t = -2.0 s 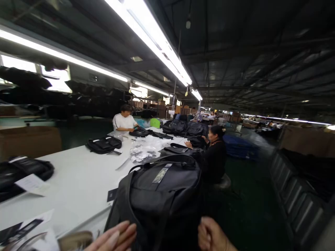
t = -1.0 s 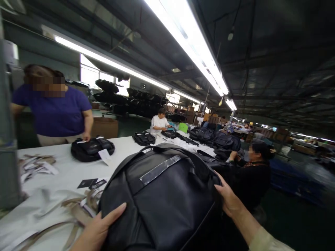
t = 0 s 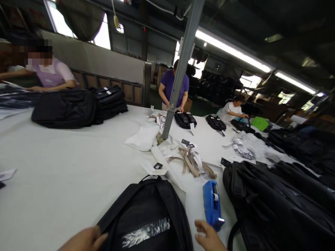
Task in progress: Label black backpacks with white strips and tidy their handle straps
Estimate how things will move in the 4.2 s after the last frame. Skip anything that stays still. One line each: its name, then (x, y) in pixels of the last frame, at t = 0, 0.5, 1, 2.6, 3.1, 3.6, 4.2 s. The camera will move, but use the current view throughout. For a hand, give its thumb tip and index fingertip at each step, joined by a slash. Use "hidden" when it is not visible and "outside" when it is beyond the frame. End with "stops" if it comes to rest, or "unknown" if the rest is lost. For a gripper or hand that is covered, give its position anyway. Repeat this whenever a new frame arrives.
black backpack: (144, 223) (150, 203) (153, 191) (144, 203) (142, 220) (138, 234) (155, 235)
left hand: (115, 216)/(107, 224) (139, 187)/(135, 182) (141, 186)/(147, 179) (146, 212)/(152, 201) unknown
right hand: (192, 223)/(191, 214) (160, 185)/(162, 177) (160, 181)/(155, 176) (149, 196)/(148, 184) (162, 191)/(162, 181) (178, 250)/(180, 239) (199, 204)/(195, 191)

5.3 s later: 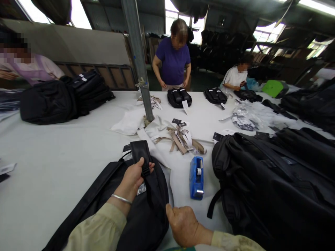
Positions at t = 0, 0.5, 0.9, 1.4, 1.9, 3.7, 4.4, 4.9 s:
black backpack: (128, 209) (131, 217) (128, 217) (132, 213) (130, 216) (133, 177) (133, 177) (125, 192)
left hand: (144, 158)/(148, 160) (136, 157)/(146, 157) (126, 162)/(134, 158) (135, 162)/(142, 159) (132, 161)/(137, 157) unknown
right hand: (173, 226)/(165, 208) (140, 206)/(140, 187) (150, 200)/(147, 194) (142, 182)/(143, 188) (138, 184)/(143, 181) unknown

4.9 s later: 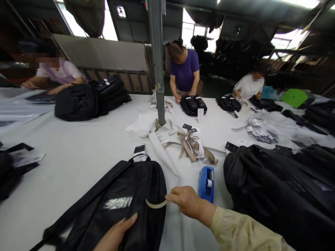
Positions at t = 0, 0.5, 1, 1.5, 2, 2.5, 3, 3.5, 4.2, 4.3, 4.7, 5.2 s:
black backpack: (134, 195) (120, 222) (114, 226) (110, 228) (110, 227) (111, 227) (109, 229) (110, 228) (115, 222) (115, 219) (123, 203) (119, 211)
white paper strip: (156, 205) (146, 212) (135, 220) (124, 228) (124, 222) (131, 220) (134, 222) (129, 223) (138, 224) (138, 223) (144, 214) (143, 216)
piece of clear tape: hidden hidden hidden hidden hidden hidden hidden hidden hidden hidden (211, 185) (209, 203)
right hand: (177, 202)/(164, 200) (155, 229)/(152, 228) (149, 223)/(147, 216) (138, 223)/(139, 210) (139, 224)/(142, 210) (141, 214)/(136, 211) (133, 214)/(122, 208) (131, 226)/(135, 222) (141, 227)/(140, 222) (141, 227)/(140, 222) (202, 191)/(202, 187) (211, 204)/(211, 206)

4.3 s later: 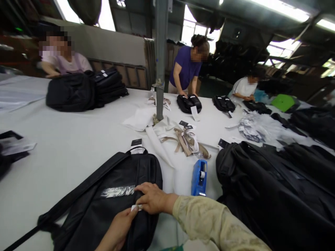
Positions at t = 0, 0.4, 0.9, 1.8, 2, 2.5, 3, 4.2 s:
black backpack: (113, 204) (121, 190) (117, 197) (108, 212) (110, 212) (109, 210) (110, 210) (112, 215)
white paper strip: (135, 208) (140, 201) (140, 202) (139, 205) (139, 204) (138, 204) (142, 199) (137, 201)
piece of clear tape: hidden (203, 176) (201, 191) (141, 203) (142, 202) hidden hidden hidden
left hand: (141, 207)/(141, 211) (137, 201)/(139, 206) unknown
right hand: (138, 211)/(136, 207) (195, 181)/(195, 177) (203, 192)/(203, 194) (143, 203)/(144, 205) (145, 203)/(146, 203) (145, 205)/(148, 205) (155, 199)/(157, 200) (157, 249)/(156, 246)

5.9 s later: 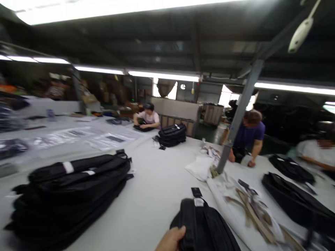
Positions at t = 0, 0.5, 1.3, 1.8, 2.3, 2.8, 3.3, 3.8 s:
black backpack: (202, 231) (208, 243) outside outside outside outside outside outside

